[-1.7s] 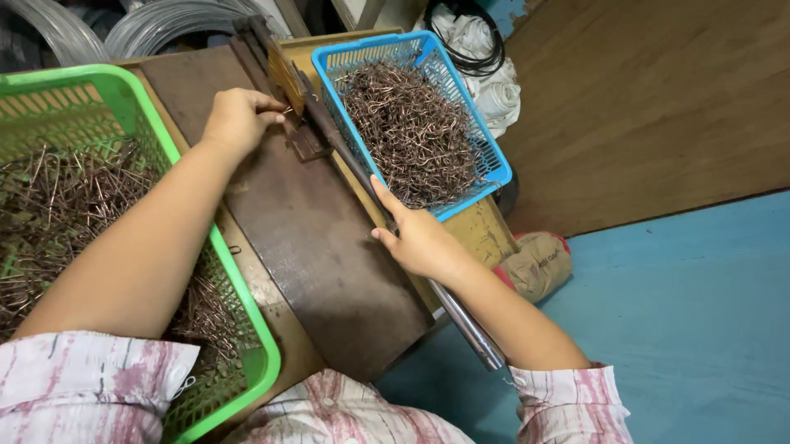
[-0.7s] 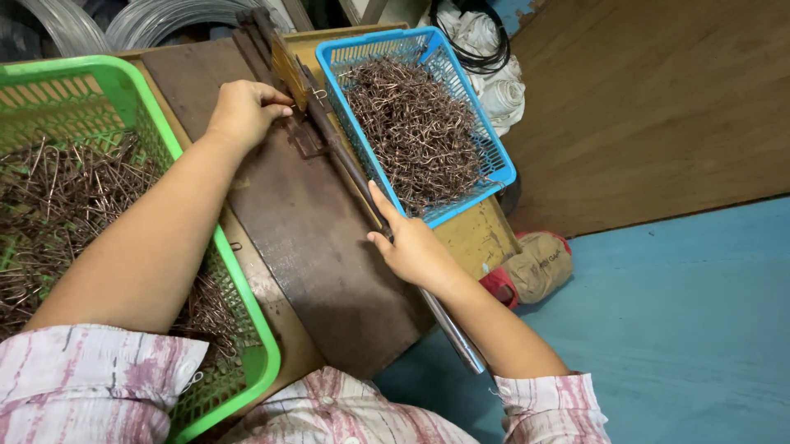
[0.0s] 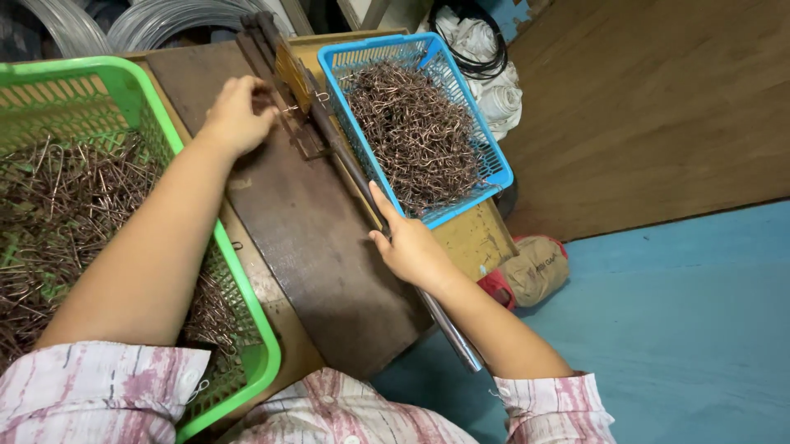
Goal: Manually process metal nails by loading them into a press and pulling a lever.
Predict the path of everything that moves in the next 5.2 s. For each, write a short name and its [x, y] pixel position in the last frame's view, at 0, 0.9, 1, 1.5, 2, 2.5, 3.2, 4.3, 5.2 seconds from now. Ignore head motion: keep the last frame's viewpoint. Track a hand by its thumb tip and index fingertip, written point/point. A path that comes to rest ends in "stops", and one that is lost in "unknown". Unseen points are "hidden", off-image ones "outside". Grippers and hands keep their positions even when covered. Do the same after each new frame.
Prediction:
copper-colored metal nail: [293, 109] [293, 109] [293, 109] [293, 109] [293, 109] hidden hidden [295, 112] [311, 149]
left hand: [275, 110]/[268, 89] [434, 178]/[427, 144] [433, 180]/[427, 145] [431, 188]/[426, 153] [429, 190]/[425, 154] [428, 190]/[424, 153] [409, 180]/[403, 146] [285, 113]/[282, 112] [292, 166]/[285, 157]
right hand: [372, 235]/[372, 183] [374, 233]/[391, 231] [376, 234]/[393, 232] [375, 236]/[389, 237] [370, 233]/[386, 238] [373, 235]/[386, 234] stops

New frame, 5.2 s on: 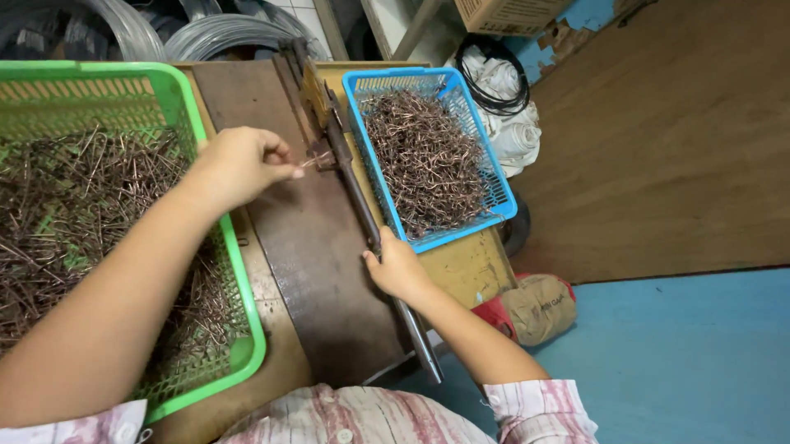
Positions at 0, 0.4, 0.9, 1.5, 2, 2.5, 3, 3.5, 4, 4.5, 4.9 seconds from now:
left hand: [297, 174]/[292, 165] [377, 127]/[370, 91] [253, 205]/[205, 148] [170, 233]/[90, 197] [204, 266]/[143, 218] [189, 268]/[161, 237] [165, 266]/[161, 227] [136, 244]/[130, 213] [100, 212]/[112, 205] [117, 225]/[93, 195] [109, 246]/[60, 189]

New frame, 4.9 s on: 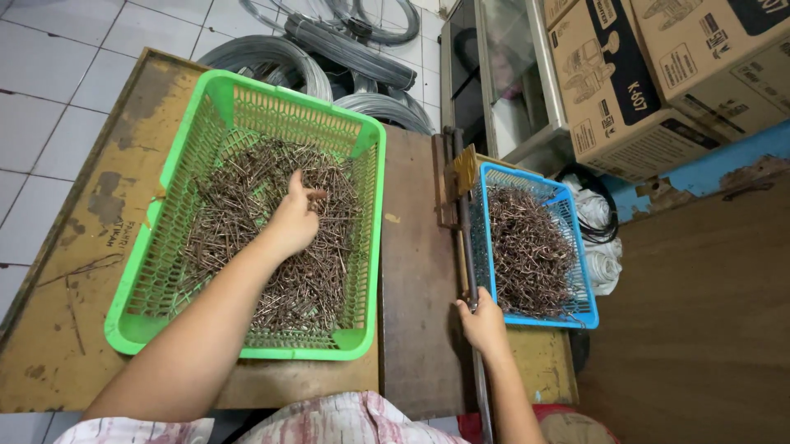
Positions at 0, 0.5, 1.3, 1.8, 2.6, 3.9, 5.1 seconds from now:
long steel press lever: [472, 280] [472, 279] [469, 277] [472, 277] [486, 277] stops
copper-colored metal nail: hidden [309, 197] [339, 211] [389, 187] [437, 186] stops
left hand: [314, 220]/[302, 174] [307, 185]/[311, 181] [339, 208]/[339, 199] [381, 193]/[387, 187] [416, 184]/[415, 188] [436, 194]/[441, 190] [424, 194]/[429, 170]
right hand: [459, 302]/[465, 297] [458, 302]/[463, 297] [458, 302]/[465, 295] [464, 304]/[479, 267] [474, 304]/[489, 262] [481, 300]/[494, 258] [479, 298]/[492, 258]

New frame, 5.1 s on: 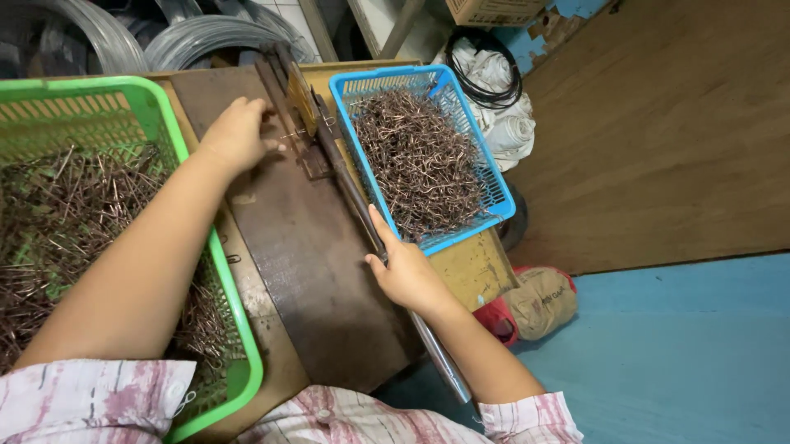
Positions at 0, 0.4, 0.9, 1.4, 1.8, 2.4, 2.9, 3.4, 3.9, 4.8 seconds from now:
left hand: [277, 148]/[270, 114] [293, 140]/[276, 109] [353, 183]/[366, 150] [304, 142]/[301, 127] [302, 141]/[302, 129] [303, 148]/[292, 120] [413, 208]/[417, 172] [412, 217]/[416, 178] [410, 220]/[419, 182] [411, 218]/[422, 176]
right hand: [370, 262]/[370, 207] [370, 266]/[371, 210] [370, 261]/[377, 218] [369, 263]/[374, 221] [369, 263]/[374, 219] [368, 262]/[374, 221] [365, 255]/[383, 241] [372, 256]/[381, 249] stops

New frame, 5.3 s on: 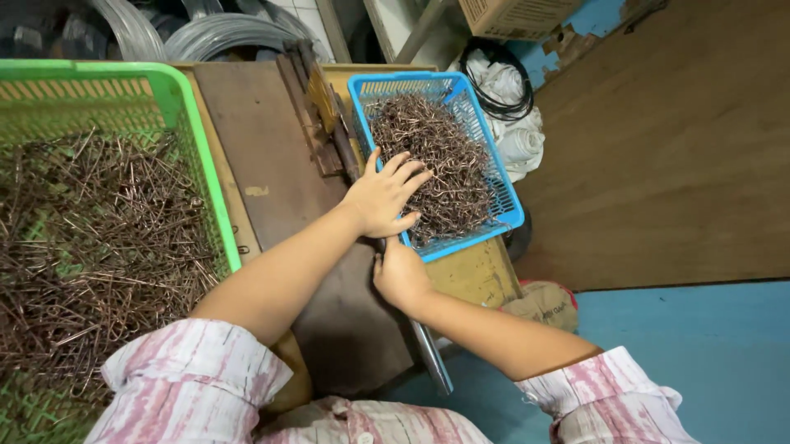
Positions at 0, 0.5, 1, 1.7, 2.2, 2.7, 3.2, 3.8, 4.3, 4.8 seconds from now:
long steel press lever: [377, 237] [375, 233] [373, 232] [383, 226] [397, 223] [376, 229] [373, 230] [372, 230] [380, 230] [384, 218]
copper-colored metal nail: hidden hidden [311, 128] [317, 135] [328, 162] [320, 156] hidden hidden hidden hidden
left hand: [417, 217]/[429, 175] [308, 110]/[288, 109] [306, 125]/[300, 127] [308, 134]/[308, 135] [315, 161]/[316, 170] [293, 177]/[294, 170] [366, 136]/[356, 125] [249, 244]/[200, 163] [174, 226]/[92, 170] [201, 254]/[134, 191]
right hand: [379, 253]/[386, 247] [373, 256]/[381, 226] [370, 260]/[375, 209] [375, 262]/[385, 208] [386, 253]/[395, 192] [372, 263]/[379, 218] [372, 258]/[378, 217] [371, 258]/[378, 219] [370, 255]/[381, 218] [377, 248]/[387, 213]

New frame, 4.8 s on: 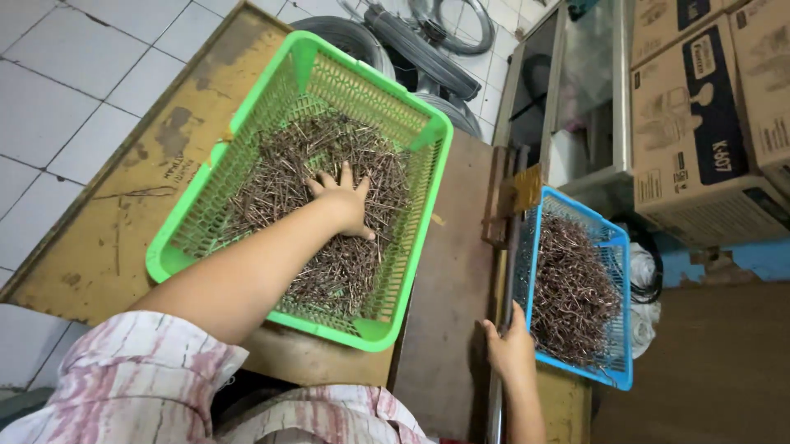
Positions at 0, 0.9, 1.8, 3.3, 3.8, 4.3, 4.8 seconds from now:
copper-colored metal nail: hidden hidden hidden [373, 162] [383, 154] [387, 163] [429, 185]
left hand: [378, 240]/[367, 176] [364, 234]/[367, 186] [346, 198]/[356, 193] [374, 177]/[376, 160] [381, 170]/[385, 169] [381, 181]/[382, 173] [409, 199]/[413, 189]

